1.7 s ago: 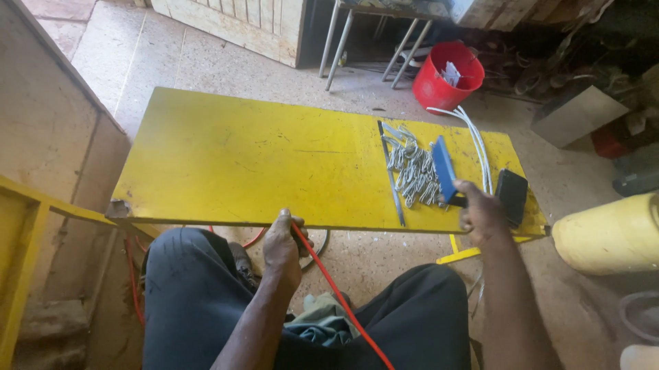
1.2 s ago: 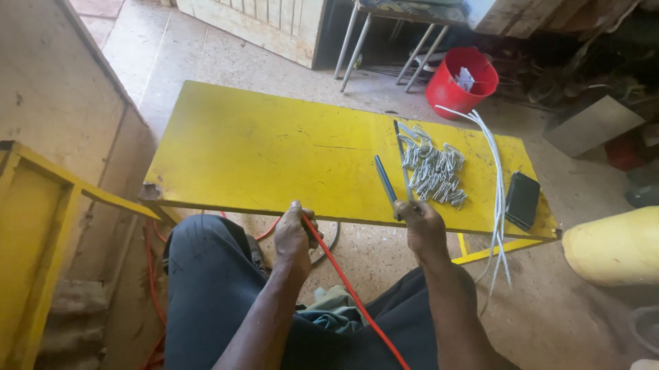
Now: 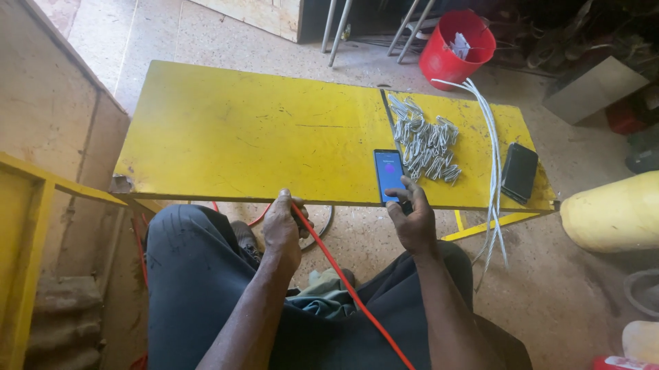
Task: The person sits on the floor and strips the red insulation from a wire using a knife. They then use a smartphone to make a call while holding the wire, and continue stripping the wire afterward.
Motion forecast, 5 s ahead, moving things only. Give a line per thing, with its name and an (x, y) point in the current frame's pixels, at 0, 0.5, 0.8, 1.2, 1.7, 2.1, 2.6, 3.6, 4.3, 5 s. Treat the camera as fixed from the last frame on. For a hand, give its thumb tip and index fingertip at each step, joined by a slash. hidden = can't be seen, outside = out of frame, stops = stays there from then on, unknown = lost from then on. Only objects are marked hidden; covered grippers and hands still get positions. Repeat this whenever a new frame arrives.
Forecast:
red insulated wire: (351, 291) (350, 290) (349, 290) (352, 289) (354, 291) (355, 289) (359, 268) (335, 182) stops
small knife: hidden (427, 207) hidden hidden hidden (359, 255) (353, 218) (345, 157) stops
left hand: (280, 193)/(300, 204) (280, 192)/(301, 204) (274, 194)/(301, 205) (279, 193)/(304, 200) (288, 192)/(297, 196) (286, 188)/(299, 196) (295, 166)/(309, 176) (299, 109)/(310, 123) (300, 112)/(314, 128) (299, 115)/(312, 125)
right hand: (390, 207)/(401, 179) (408, 204)/(426, 179) (392, 206)/(407, 175) (389, 204)/(407, 171) (381, 218)/(379, 207) (330, 254)/(331, 250) (336, 229)/(336, 225) (322, 150)/(321, 155) stops

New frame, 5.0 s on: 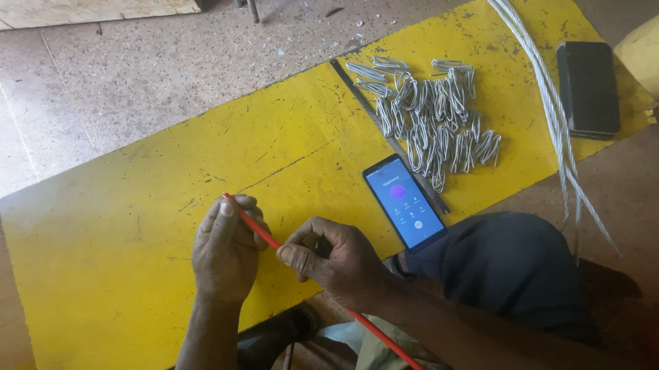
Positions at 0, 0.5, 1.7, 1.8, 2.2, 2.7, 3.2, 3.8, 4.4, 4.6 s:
red insulated wire: (321, 286) (325, 285) (327, 287) (327, 286) (328, 287) (342, 292) (334, 286) (343, 275) (259, 325) (316, 340)
left hand: (226, 204)/(254, 203) (228, 206)/(259, 191) (225, 209)/(241, 178) (224, 208)/(241, 179) (226, 209)/(242, 177) (247, 205)/(257, 185) (252, 215)/(263, 200) (257, 214)/(271, 208) (185, 302)/(202, 306) (202, 295)/(214, 303)
right hand: (283, 251)/(287, 256) (284, 249)/(288, 254) (283, 249)/(287, 251) (283, 250)/(287, 252) (285, 248)/(288, 251) (291, 242)/(298, 244) (375, 218)/(363, 202) (519, 156)/(504, 157) (471, 152)/(465, 152) (489, 167)/(492, 172)

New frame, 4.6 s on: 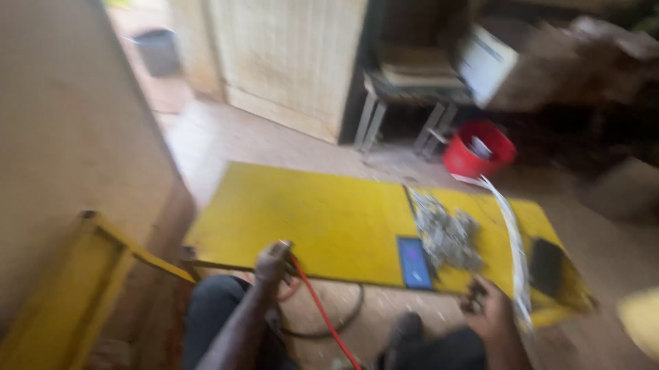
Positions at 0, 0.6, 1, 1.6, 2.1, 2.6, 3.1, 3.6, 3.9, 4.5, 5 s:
red insulated wire: (323, 312) (324, 321) (325, 325) (332, 339) (338, 356) (342, 360) (343, 363) (344, 359) (344, 359) (320, 312) (317, 308)
small knife: hidden (474, 298) (472, 295) hidden hidden hidden hidden hidden hidden (475, 262) (461, 282)
left hand: (287, 240)/(287, 250) (289, 239)/(296, 239) stops
right hand: (474, 272)/(474, 275) (471, 274)/(466, 276) (470, 270)/(462, 276) (456, 272)/(450, 277) (455, 273)/(449, 276) (453, 273)/(447, 275) (451, 273)/(445, 275) (449, 273)/(442, 276) (449, 273)/(443, 275) (479, 236)/(468, 232) (477, 268)/(472, 275)

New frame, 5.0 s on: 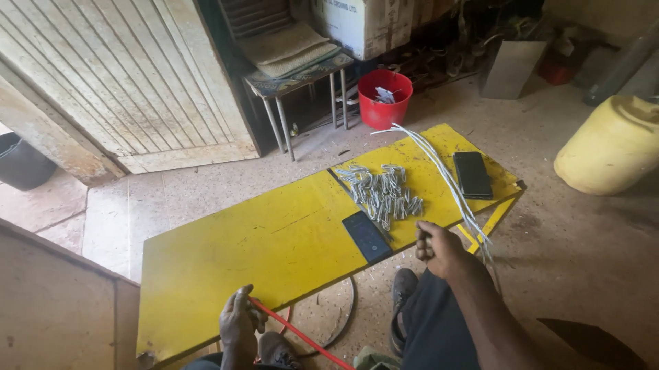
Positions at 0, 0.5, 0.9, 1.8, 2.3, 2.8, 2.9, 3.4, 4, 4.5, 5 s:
red insulated wire: (302, 336) (315, 344) (316, 347) (309, 347) (312, 344) (316, 340) (317, 345) (336, 354) (347, 361) (356, 347) (333, 345)
small knife: (407, 241) (410, 256) hidden hidden hidden hidden hidden hidden hidden hidden (335, 338)
left hand: (242, 286)/(252, 282) (243, 287)/(253, 282) (243, 286)/(253, 281) (240, 290)/(252, 284) (238, 291)/(253, 285) (240, 286)/(253, 281) (240, 286)/(253, 283) (241, 286)/(254, 283) (240, 288)/(251, 285) (250, 282)/(265, 281) (249, 286)/(265, 289)
right hand: (418, 217)/(417, 226) (398, 237)/(398, 243) (432, 215)/(424, 208) (424, 223)/(416, 219) (412, 242)/(399, 219) (419, 232)/(415, 214) (419, 230)/(410, 205) (428, 217)/(423, 221) (426, 233)/(423, 216) (376, 261)/(366, 250) (319, 351)/(324, 338)

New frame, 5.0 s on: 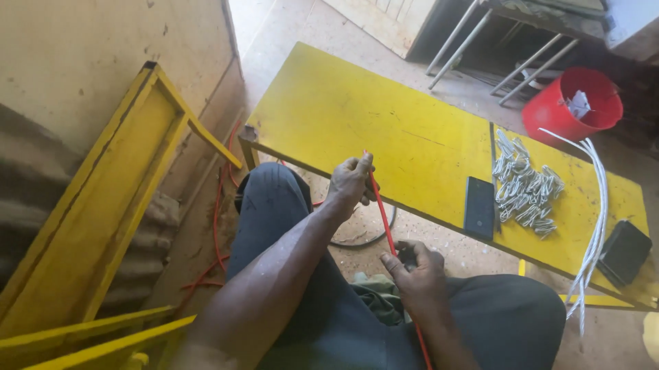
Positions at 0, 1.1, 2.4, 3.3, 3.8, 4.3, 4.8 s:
red insulated wire: (396, 259) (411, 296) (415, 280) (416, 277) (419, 270) (415, 263) (414, 271)
small knife: (406, 257) hidden (407, 204) (410, 198) (413, 179) stops
left hand: (368, 155)/(373, 170) (389, 193)/(392, 201) (396, 179)/(399, 187) (398, 174)/(399, 187) (416, 158)/(408, 176) (416, 165)/(402, 170) (417, 166)/(405, 179)
right hand: (387, 253)/(393, 248) (431, 288)/(425, 283) (414, 202)/(405, 211) (410, 202)/(406, 207) (412, 183)/(415, 190) (416, 183)/(416, 197) (410, 185)/(411, 196)

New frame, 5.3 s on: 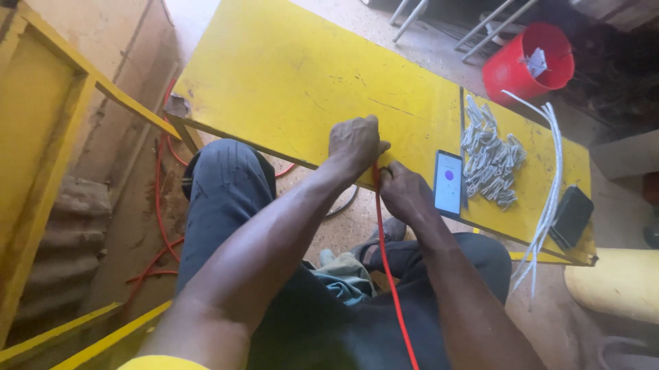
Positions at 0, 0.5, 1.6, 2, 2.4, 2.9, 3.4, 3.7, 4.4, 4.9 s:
red insulated wire: (384, 257) (386, 263) (384, 256) (383, 257) (382, 255) (392, 257) (385, 268) (382, 273) (383, 264) (379, 264)
small knife: (385, 171) (383, 175) (383, 173) (379, 180) (377, 180) (385, 179) (390, 218) (388, 218) (390, 215) (392, 176)
left hand: (386, 145)/(370, 136) (392, 137)/(378, 109) (390, 118)/(372, 109) (389, 123)/(378, 103) (379, 124)/(376, 104) (377, 122)/(376, 105) (378, 124)/(376, 105) (377, 123)/(376, 105) (389, 126)/(377, 102) (385, 124)/(378, 102)
right hand: (379, 172)/(380, 181) (381, 177)/(379, 184) (365, 172)/(378, 185) (367, 182)/(377, 187) (362, 176)/(373, 184) (370, 183)/(379, 187) (379, 217)/(377, 215) (380, 219)/(373, 216) (381, 216)/(377, 214) (391, 177)/(386, 182)

